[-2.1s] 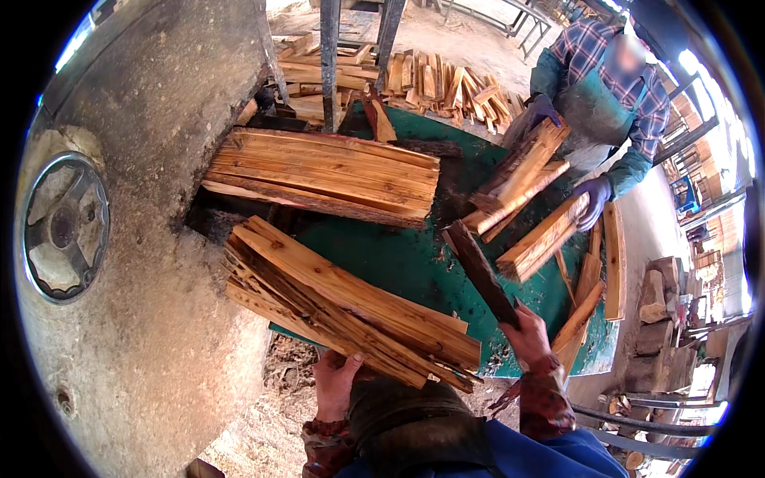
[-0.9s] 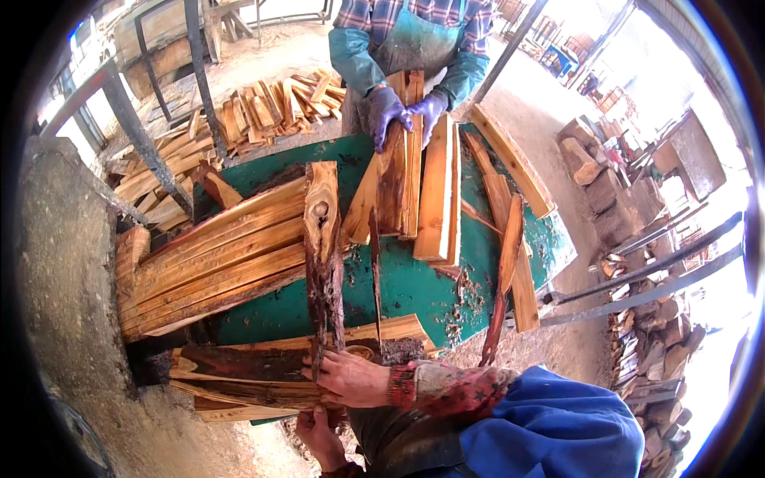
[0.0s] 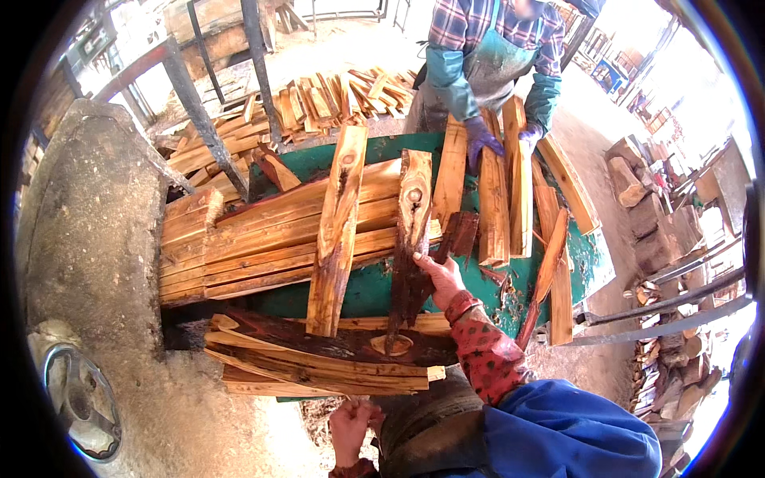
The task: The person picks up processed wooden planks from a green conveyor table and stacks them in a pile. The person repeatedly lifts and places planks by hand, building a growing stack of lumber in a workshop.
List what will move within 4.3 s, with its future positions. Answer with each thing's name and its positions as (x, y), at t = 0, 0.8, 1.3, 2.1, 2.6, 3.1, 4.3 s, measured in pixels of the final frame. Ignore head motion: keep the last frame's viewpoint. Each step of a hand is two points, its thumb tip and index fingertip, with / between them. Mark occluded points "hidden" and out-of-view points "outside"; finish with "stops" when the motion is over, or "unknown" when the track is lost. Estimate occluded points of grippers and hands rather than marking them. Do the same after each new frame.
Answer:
bundle of wooden offcut planks: (323, 364) (323, 364) (323, 364) (323, 364) (292, 386) (306, 360) (340, 356)
knotty bark-edged plank: (411, 239) (434, 248) (440, 268) (406, 228) hidden hidden hidden
knotty plank with a dark end: (337, 229) (364, 214) (418, 242) (434, 207) (282, 343) (295, 353) hidden
short reddish bark piece: (452, 245) (471, 235) (469, 236) (493, 206) (344, 314) (311, 333) hidden
bunch of thin bark-edged strips: (550, 269) (550, 269) (550, 269) (550, 269) (550, 269) (550, 269) (574, 259)
left hand: (365, 402)/(368, 404) (359, 303)/(337, 268) (407, 348)/(386, 317) (461, 387)/(429, 361) (337, 400)/(333, 391) (326, 397)/(323, 385) (299, 392)/(303, 381)
right hand: (419, 254)/(424, 250) (442, 262)/(439, 254) (433, 270)/(428, 256) (451, 286)/(451, 258) (389, 373)/(365, 325) (356, 362)/(340, 318) (547, 300)/(566, 285)

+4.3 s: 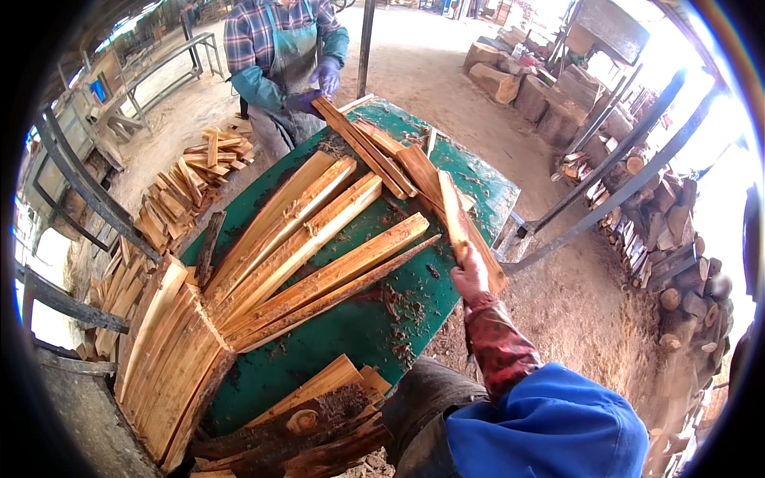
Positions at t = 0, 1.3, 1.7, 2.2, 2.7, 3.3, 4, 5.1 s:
bundle of wooden offcut planks: (299, 436) (308, 427) (308, 423) (299, 442) (299, 441) (286, 448) (283, 459) (293, 456)
knotty plank with a dark end: hidden hidden hidden hidden (300, 462) (295, 464) (290, 458) (273, 474)
bunch of thin bark-edged strips: (454, 215) (433, 164) (424, 151) (469, 189) (478, 199) (490, 176) (224, 433) (242, 440)
left hand: outside/(290, 470) outside/(284, 477) outside/(279, 477) outside/(288, 468) outside/(296, 470) outside/(295, 468) (319, 476)/(320, 468) outside/(316, 468)
right hand: (457, 266)/(467, 239) (456, 182)/(461, 167) (440, 195)/(448, 165) (485, 239)/(498, 219) (491, 242)/(495, 235) (505, 265)/(498, 234) (296, 403)/(254, 378) (307, 432)/(292, 404)

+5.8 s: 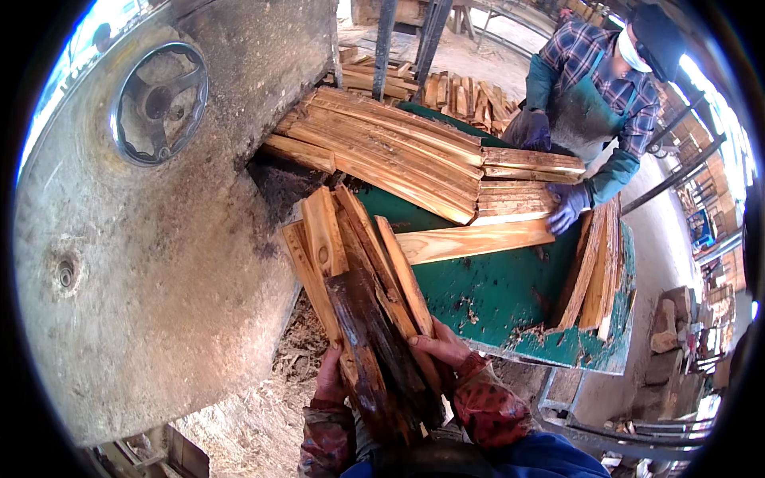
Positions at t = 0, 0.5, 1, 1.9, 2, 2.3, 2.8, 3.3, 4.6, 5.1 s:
bundle of wooden offcut planks: (365, 308) (347, 331) (374, 355) (546, 435) (548, 443) outside outside outside outside outside
knotty plank with a dark end: (332, 263) (310, 267) (396, 323) (530, 392) (533, 401) (555, 439) outside outside outside outside
bunch of thin bark-edged strips: (397, 275) (376, 300) (429, 329) (575, 449) (574, 459) outside outside outside outside outside
left hand: (334, 343)/(348, 334) (312, 360)/(328, 347) (303, 380)/(322, 375) (498, 441)/(498, 422) (508, 448)/(508, 429) (522, 469)/(521, 459) outside outside outside outside
right hand: (409, 339)/(408, 317) (373, 372)/(380, 332) (394, 406)/(397, 355) (497, 477)/(510, 460) outside/(516, 468) outside outside outside outside outside

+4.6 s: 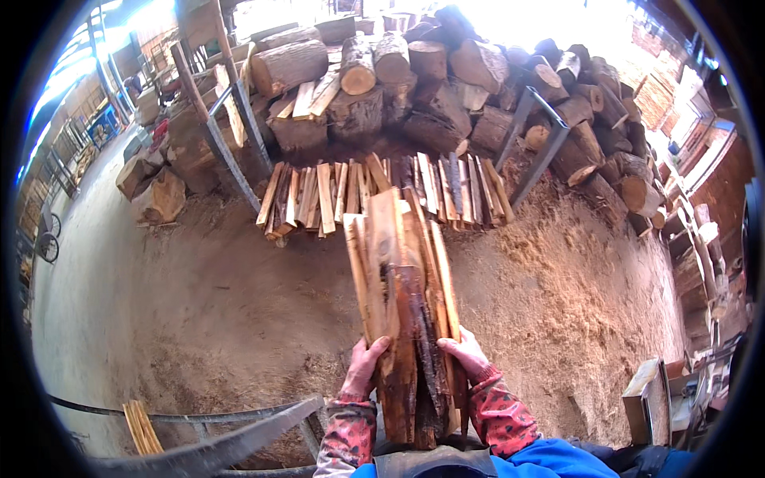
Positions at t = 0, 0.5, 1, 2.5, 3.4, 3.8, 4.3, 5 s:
bundle of wooden offcut planks: (406, 313) (399, 228) (377, 192) (350, 181) (364, 184) (364, 184) (364, 184) hidden
knotty plank with a dark end: (385, 261) (400, 203) (369, 187) (343, 176) (344, 170) hidden hidden hidden
bunch of thin bark-edged strips: (442, 281) (422, 194) (394, 164) (369, 175) (375, 176) (375, 176) hidden hidden
left hand: (385, 338)/(387, 336) (383, 245)/(386, 252) (363, 227)/(368, 237) (337, 211)/(320, 210) (339, 223)/(330, 221) (343, 244)/(337, 245) (363, 241)/(359, 242) (434, 270)/(426, 267)
right hand: (437, 341)/(439, 326) (424, 258)/(426, 257) (396, 217)/(399, 224) (373, 224)/(380, 220) (373, 266)/(380, 270) (383, 269)/(388, 274) (387, 304)/(389, 314) (403, 364)/(398, 369)

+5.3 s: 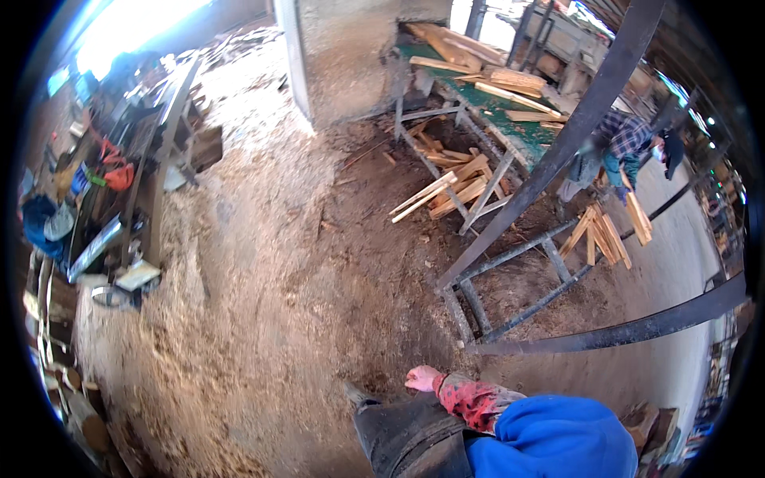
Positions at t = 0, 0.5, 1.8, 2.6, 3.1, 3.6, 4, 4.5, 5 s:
pair of long pale wood strips: (423, 197) (423, 197) (423, 197) (423, 197) (423, 197) (427, 194) (389, 157) (377, 109) (378, 99)
left hand: outside (283, 381)/(288, 384) (307, 180)/(307, 182) (363, 183)/(363, 189) (369, 197)/(371, 203) (375, 205)/(377, 207) (371, 179)/(373, 184) (352, 120)/(364, 125) (358, 101)/(365, 107)
right hand: (403, 386)/(408, 380) (390, 332)/(396, 331) (425, 192)/(428, 197) (419, 202)/(422, 209) (417, 217)/(423, 224) (432, 205)/(436, 211) (396, 172)/(396, 175) (373, 126)/(370, 132) (490, 110)/(496, 101)

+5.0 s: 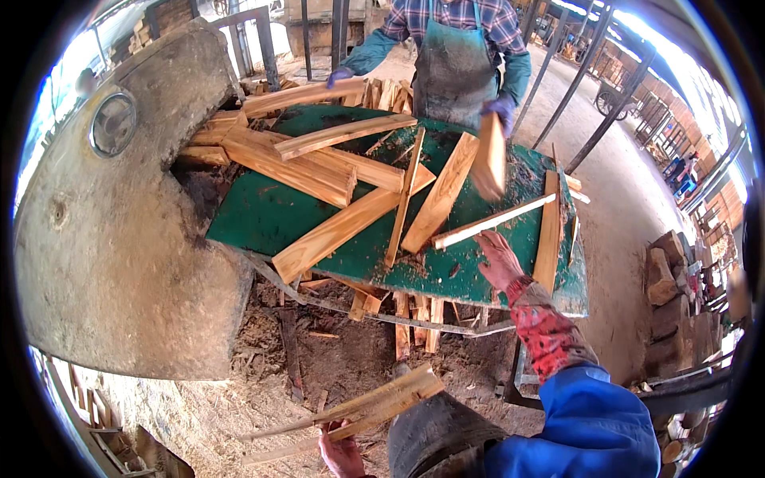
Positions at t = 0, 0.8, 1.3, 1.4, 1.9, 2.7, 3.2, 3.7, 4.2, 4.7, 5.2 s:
pair of long pale wood strips: (353, 415) (280, 329) (289, 301) (299, 297) (286, 294) (319, 302) (344, 280) (347, 323) (350, 326) (346, 330) (339, 344)
pale narrow wood stick: (494, 221) (480, 216) (405, 149) (357, 172) (285, 277) (321, 303) hidden hidden hidden hidden hidden
thin wood slat: (404, 197) (404, 197) (404, 197) (404, 197) (404, 197) (417, 218) (363, 273) hidden hidden hidden hidden
flat plank with bark backing: (547, 233) (547, 233) (547, 233) (547, 233) (547, 233) (547, 233) (547, 233) (556, 219) (527, 210) (558, 200) (561, 190)
left hand: (326, 433)/(334, 420) (273, 340)/(293, 332) (278, 308)/(301, 307) (291, 306)/(313, 306) (324, 328)/(314, 316) (302, 298)/(319, 299) (334, 297)/(348, 295) (325, 314)/(333, 315) (322, 315)/(328, 313) (325, 320)/(325, 318) (316, 343)/(313, 337)
right hand: (483, 264)/(480, 239) (475, 240)/(474, 224) (410, 169)/(422, 166) (356, 205)/(369, 201) (288, 292)/(300, 287) (416, 315)/(426, 284) (384, 354)/(380, 326) (525, 274)/(546, 268) (510, 276)/(525, 256) (555, 258)/(561, 241) (545, 230)/(562, 227)

